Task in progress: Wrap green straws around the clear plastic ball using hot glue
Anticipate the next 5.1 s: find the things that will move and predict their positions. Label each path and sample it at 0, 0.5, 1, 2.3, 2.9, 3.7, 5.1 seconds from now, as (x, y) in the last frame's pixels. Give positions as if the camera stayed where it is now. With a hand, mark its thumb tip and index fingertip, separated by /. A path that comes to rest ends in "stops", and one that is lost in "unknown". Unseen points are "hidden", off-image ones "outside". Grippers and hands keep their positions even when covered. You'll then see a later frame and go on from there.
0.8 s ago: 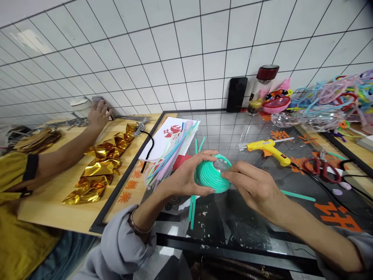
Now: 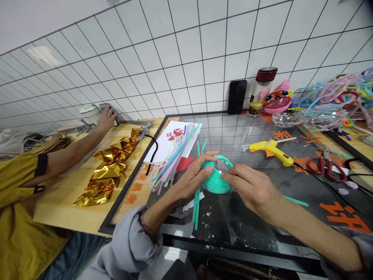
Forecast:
yellow hot glue gun: (270, 149) (270, 149) (270, 149) (270, 140) (252, 145) hidden (251, 147)
long green fuzzy straw: (288, 198) (289, 200) (289, 201) (267, 207) (265, 209) (267, 210) (284, 217)
left hand: (213, 170)/(219, 163) (213, 165)/(217, 164) (216, 168)/(218, 164) (220, 193)/(214, 159) (221, 192)/(217, 160) (221, 193)/(217, 160) (221, 189)/(216, 159)
right hand: (235, 181)/(220, 179) (235, 181)/(220, 181) (235, 179)/(221, 178) (268, 145)/(277, 143) (252, 154)/(259, 147) unknown

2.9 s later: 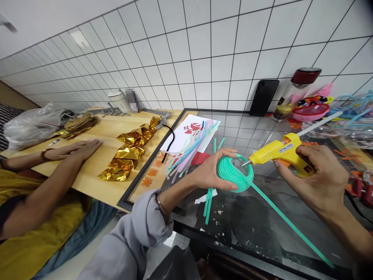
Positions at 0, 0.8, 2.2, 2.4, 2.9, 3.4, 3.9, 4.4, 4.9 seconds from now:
yellow hot glue gun: (283, 151) hidden (291, 152) (280, 150) (277, 151) (273, 151) (275, 150) stops
long green fuzzy straw: (288, 220) (291, 221) (311, 233) (289, 232) (291, 229) (285, 231) (285, 231) (282, 234) (281, 235)

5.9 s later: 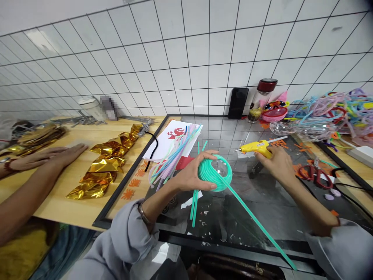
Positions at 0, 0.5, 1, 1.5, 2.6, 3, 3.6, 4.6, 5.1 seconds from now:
long green fuzzy straw: (256, 220) (258, 200) (225, 161) (282, 186) (273, 179) (274, 198) (228, 164) (226, 163) (225, 162)
left hand: (217, 192)/(217, 162) (221, 185)/(218, 157) (221, 184)/(218, 156) (222, 186)/(219, 157) (221, 188)/(219, 159) (215, 176)/(217, 159) (209, 163)/(214, 160) stops
right hand: (256, 153)/(262, 157) (243, 157)/(244, 149) (229, 169)/(223, 163) (237, 163)/(222, 161) (233, 171)/(219, 171) (232, 178)/(218, 172) (224, 183)/(214, 177) stops

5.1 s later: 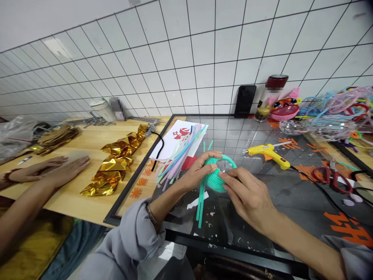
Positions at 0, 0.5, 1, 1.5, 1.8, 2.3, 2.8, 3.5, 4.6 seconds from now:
long green fuzzy straw: (232, 163) (263, 219) (258, 220) (260, 217) (261, 217) (262, 218) (261, 218) (261, 217) (274, 225)
left hand: (217, 166)/(221, 160) (219, 168)/(224, 160) (220, 167)/(220, 158) (218, 166)/(221, 164) (222, 177)/(223, 165) (226, 194)/(227, 158) (229, 195)/(227, 155) (229, 198)/(226, 159) (226, 191)/(225, 158)
right hand: (229, 183)/(220, 177) (232, 171)/(226, 164) (223, 169)/(222, 159) (224, 168)/(223, 159) (225, 167)/(223, 158) (226, 166)/(224, 157) (226, 165)/(225, 157) (226, 165)/(225, 157) (249, 148)/(227, 149)

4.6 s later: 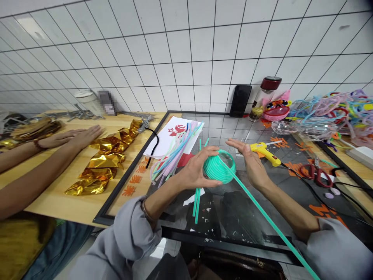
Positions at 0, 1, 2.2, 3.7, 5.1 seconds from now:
long green fuzzy straw: (268, 218) (261, 217) (261, 216) (290, 204) (294, 196)
right hand: (245, 145)/(224, 146) (235, 159)/(223, 151) (233, 162)/(221, 153) (230, 168)/(227, 169) (228, 171)/(225, 172)

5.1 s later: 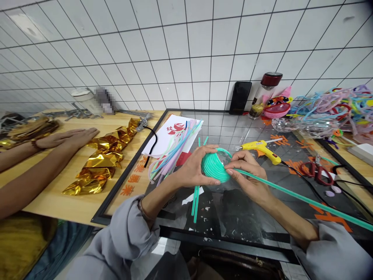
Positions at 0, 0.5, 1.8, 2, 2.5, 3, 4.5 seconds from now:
long green fuzzy straw: (294, 194) (289, 202) (278, 172) (272, 160) (250, 145) (242, 136) (210, 138)
left hand: (221, 188)/(219, 153) (219, 169)/(216, 154) (217, 169)/(215, 154) (217, 170)/(216, 154) (216, 169)/(217, 154) (218, 169)/(219, 154) (214, 160)/(218, 148)
right hand: (227, 170)/(224, 170) (224, 173)/(220, 172) (227, 171)/(231, 172) (228, 169)/(233, 168) (229, 166)/(237, 162) (226, 163)/(227, 143) (226, 152)/(218, 148)

